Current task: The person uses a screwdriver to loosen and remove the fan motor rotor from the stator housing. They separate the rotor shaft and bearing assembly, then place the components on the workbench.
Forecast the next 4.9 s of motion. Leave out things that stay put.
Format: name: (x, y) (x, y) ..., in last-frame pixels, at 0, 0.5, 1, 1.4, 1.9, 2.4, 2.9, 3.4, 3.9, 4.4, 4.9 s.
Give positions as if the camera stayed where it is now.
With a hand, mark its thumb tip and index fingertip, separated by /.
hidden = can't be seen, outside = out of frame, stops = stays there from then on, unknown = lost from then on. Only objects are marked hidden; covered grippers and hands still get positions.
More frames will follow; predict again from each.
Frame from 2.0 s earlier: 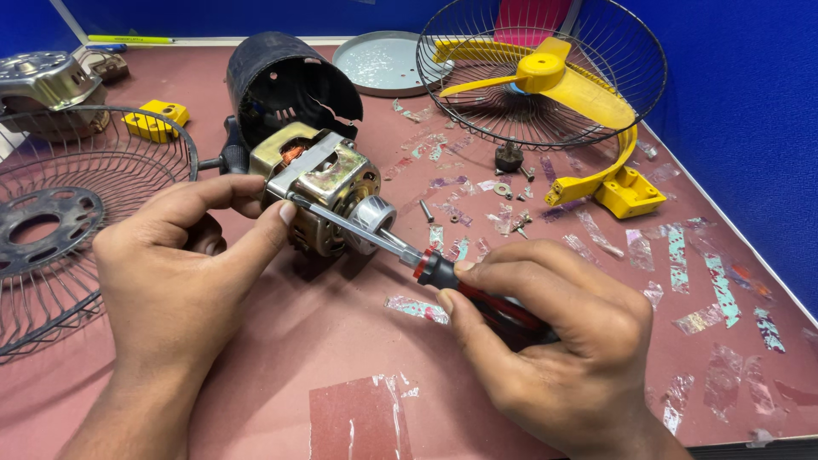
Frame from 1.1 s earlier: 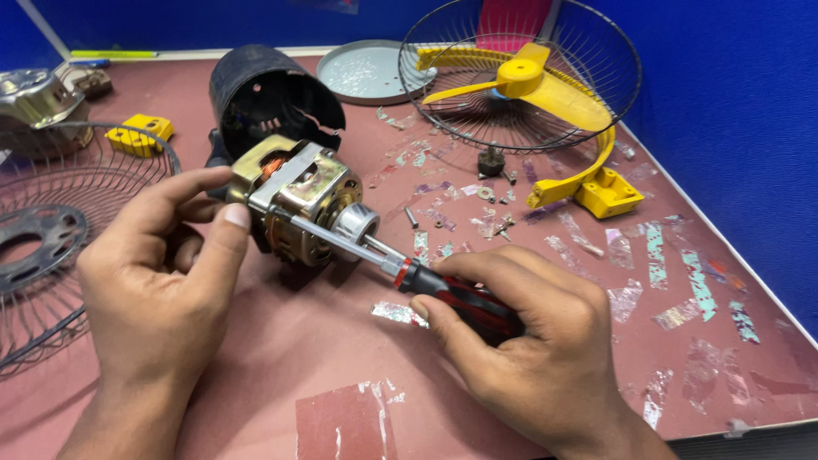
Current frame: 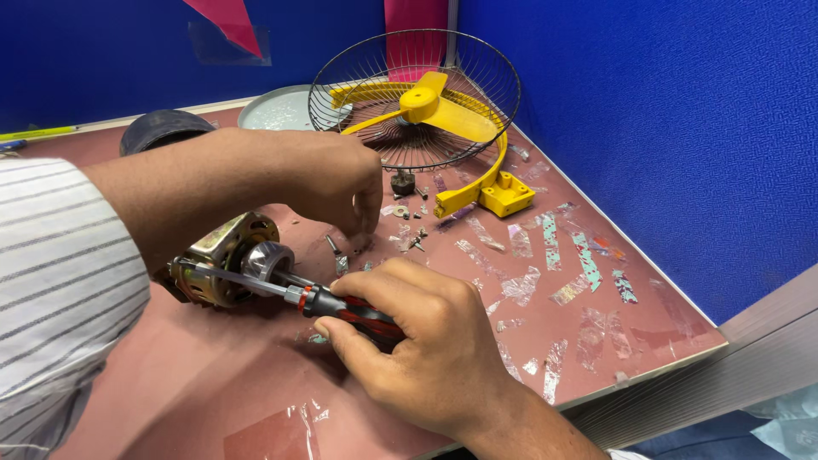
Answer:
brass-colored fan motor with shaft: (224, 259) (224, 259) (224, 259) (224, 259) (224, 259) (224, 259) (224, 259) (224, 259) (207, 246) stops
left hand: (351, 239)/(366, 235) (346, 161)/(347, 150) (87, 76)/(82, 57) (125, 261)/(120, 240) (138, 254)/(127, 231) (137, 255)/(137, 240) (148, 261)/(145, 242) (158, 278)/(130, 229) (181, 269)/(99, 226) (173, 273)/(98, 240) (171, 270)/(97, 249)

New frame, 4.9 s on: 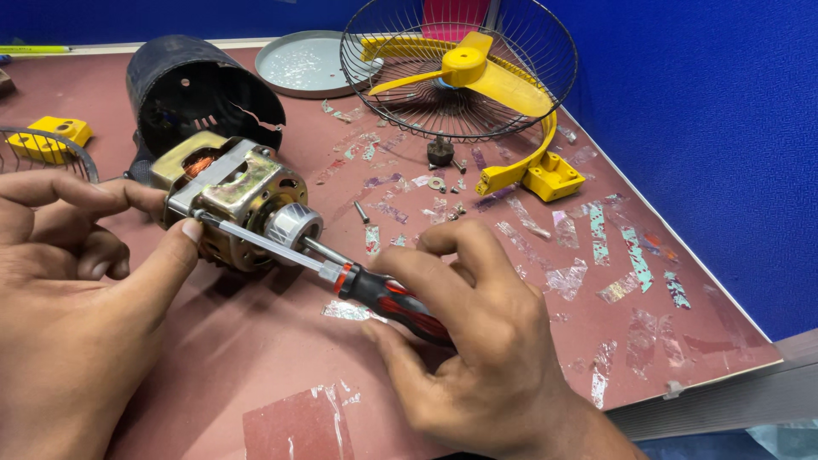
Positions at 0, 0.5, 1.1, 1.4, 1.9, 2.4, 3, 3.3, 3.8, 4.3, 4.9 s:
red and black screwdriver: (353, 282) (364, 264) (354, 275) (351, 274) stops
left hand: (189, 226)/(103, 192) (194, 227)/(120, 203) (189, 224)/(139, 218) (188, 223)/(125, 216) (190, 220)/(101, 197) (188, 221)/(102, 198) (186, 221)/(105, 209) (187, 222)/(109, 210) (185, 220)/(104, 215) (180, 221)/(101, 209) (184, 222)/(108, 205)
right hand: (390, 320)/(394, 271) (409, 292)/(416, 277) (404, 312)/(416, 281) (392, 312)/(408, 274) (398, 320)/(419, 281) (396, 322)/(417, 289) (389, 321)/(411, 278) (384, 315)/(412, 282) (388, 321)/(416, 285) (386, 326)/(411, 289) (384, 310)/(397, 275)

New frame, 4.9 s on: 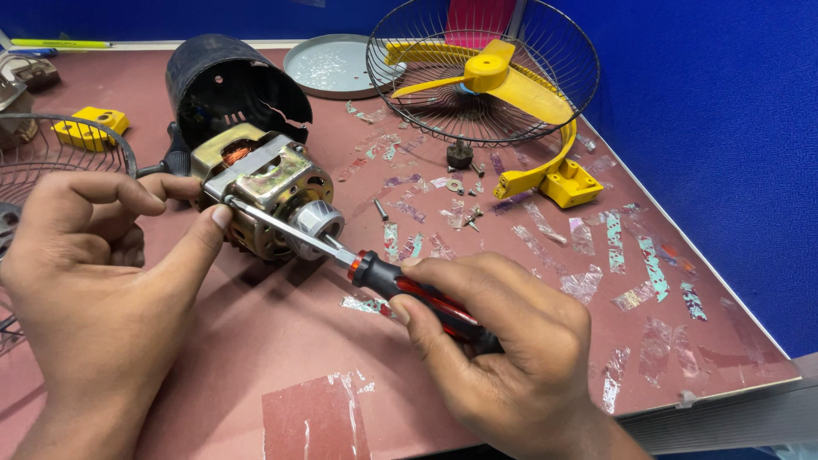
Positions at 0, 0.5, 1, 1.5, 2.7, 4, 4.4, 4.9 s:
red and black screwdriver: (368, 270) (381, 255) (379, 254) (378, 259) (373, 272) stops
left hand: (214, 212)/(146, 193) (207, 205)/(181, 171) (212, 204)/(192, 185) (223, 215)/(197, 185) (224, 219)/(196, 180) (225, 222)/(200, 187) (223, 217)/(193, 179) (222, 218)/(199, 184)
right hand: (404, 302)/(418, 269) (412, 285)/(432, 250) (410, 281)/(430, 249) (407, 280)/(427, 255) (411, 312)/(418, 273) (407, 316)/(412, 277) unknown

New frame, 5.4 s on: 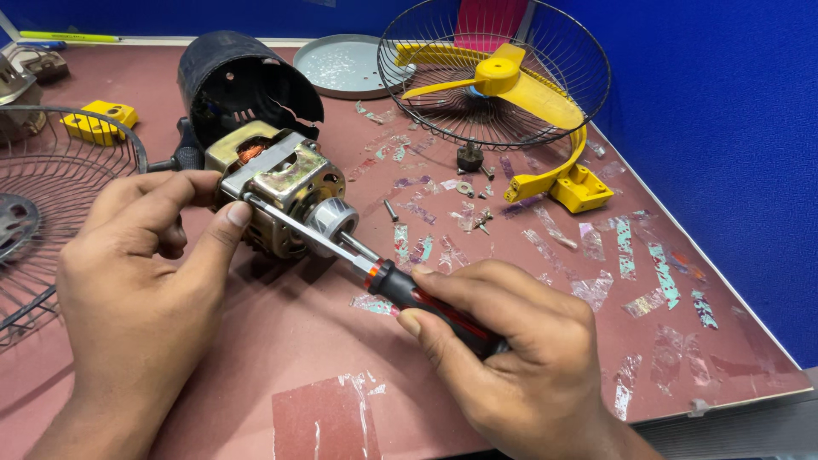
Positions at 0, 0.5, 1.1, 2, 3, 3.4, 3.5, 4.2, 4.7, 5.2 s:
red and black screwdriver: (386, 279) (372, 291) (388, 271) (385, 287) (384, 286) (381, 289) (378, 294) (388, 278) (419, 243) (433, 236)
brass-colored fan motor with shaft: (277, 189) (277, 189) (270, 186) (266, 195) (269, 200) (267, 202) (266, 200) (270, 188) stops
left hand: (234, 213)/(213, 174) (234, 215)/(209, 178) (234, 217)/(206, 182) (226, 223)/(198, 184) (224, 223)/(203, 188) (220, 223)/(201, 188) (221, 224)/(201, 188) (207, 206)/(201, 181) (209, 192)/(203, 174) (216, 200)/(214, 181)
right hand: (413, 321)/(422, 280) (396, 367)/(420, 305) (418, 317)/(428, 264) (419, 331)/(432, 281) (420, 327)/(429, 293) (419, 340)/(449, 297) (421, 342)/(446, 309) (434, 324)/(454, 282) (457, 285)/(470, 244) (470, 271)/(478, 233)

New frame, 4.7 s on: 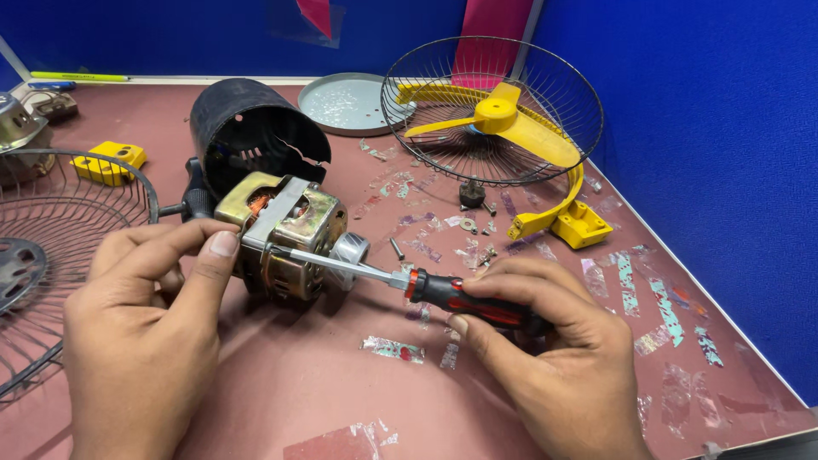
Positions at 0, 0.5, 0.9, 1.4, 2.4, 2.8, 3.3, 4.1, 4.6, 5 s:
red and black screwdriver: (423, 286) (436, 278) (431, 274) (432, 261) (428, 263) (426, 263) (432, 261) (432, 277) (589, 200) (564, 201)
brass-colored fan motor with shaft: (284, 236) (282, 239) (279, 247) (276, 249) (275, 254) (275, 252) (280, 254) (270, 251) (270, 248) (274, 293)
left hand: (225, 243)/(220, 226) (231, 250)/(229, 232) (235, 269)/(232, 240) (230, 264)/(232, 239) (224, 277)/(226, 246) (231, 273)/(233, 243) (235, 271)/(231, 243) (307, 304)/(204, 201) (276, 238)/(259, 195) (297, 346)/(243, 226)
right hand: (460, 326)/(472, 287) (472, 311)/(479, 276) (490, 308)/(494, 262) (520, 278)/(535, 249) (516, 293)/(515, 250) (515, 291)/(513, 246) (532, 275)/(524, 239) (481, 304)/(487, 255) (541, 254)/(534, 254) (532, 261)/(527, 251)

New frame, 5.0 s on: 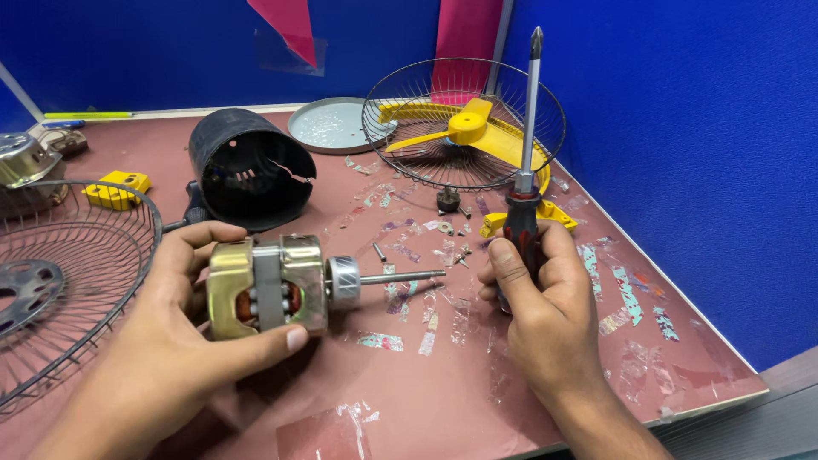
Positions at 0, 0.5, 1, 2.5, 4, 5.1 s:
red and black screwdriver: (524, 192) (498, 199) (501, 198) (430, 213) (421, 224) (411, 230)
brass-colored fan motor with shaft: (275, 287) (275, 327) (268, 281) (271, 275) (273, 272) (266, 275)
left hand: (296, 332)/(246, 231) (285, 394)/(248, 256) (267, 348)/(268, 224) (292, 309)/(274, 218) (297, 303)/(273, 218) (282, 312)/(268, 220)
right hand: (500, 246)/(498, 239) (481, 251)/(490, 242) (484, 245)/(489, 237) (412, 243)/(432, 257) (408, 248)/(427, 255) (397, 261)/(417, 245)

